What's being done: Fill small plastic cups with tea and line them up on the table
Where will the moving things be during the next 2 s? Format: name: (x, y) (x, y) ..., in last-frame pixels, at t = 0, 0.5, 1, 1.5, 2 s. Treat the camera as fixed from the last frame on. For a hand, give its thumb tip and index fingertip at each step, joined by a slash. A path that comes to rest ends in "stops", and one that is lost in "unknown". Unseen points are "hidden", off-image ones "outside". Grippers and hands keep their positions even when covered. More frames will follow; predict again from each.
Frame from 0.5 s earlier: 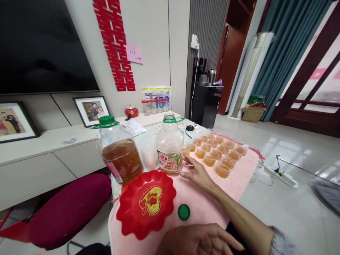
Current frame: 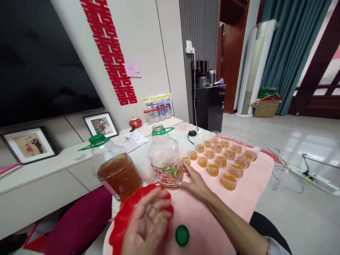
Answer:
nearly empty clear plastic tea jug: (165, 159) (166, 159) (166, 160) (166, 160) (173, 163)
left hand: (161, 208)/(156, 190) (168, 138)/(155, 133) (170, 140)/(160, 135) (172, 138)/(161, 133) (178, 143)/(169, 135)
right hand: (175, 181)/(178, 161) (176, 185)/(179, 165) (177, 184)/(178, 167) (176, 185)/(178, 166) (180, 188)/(186, 158)

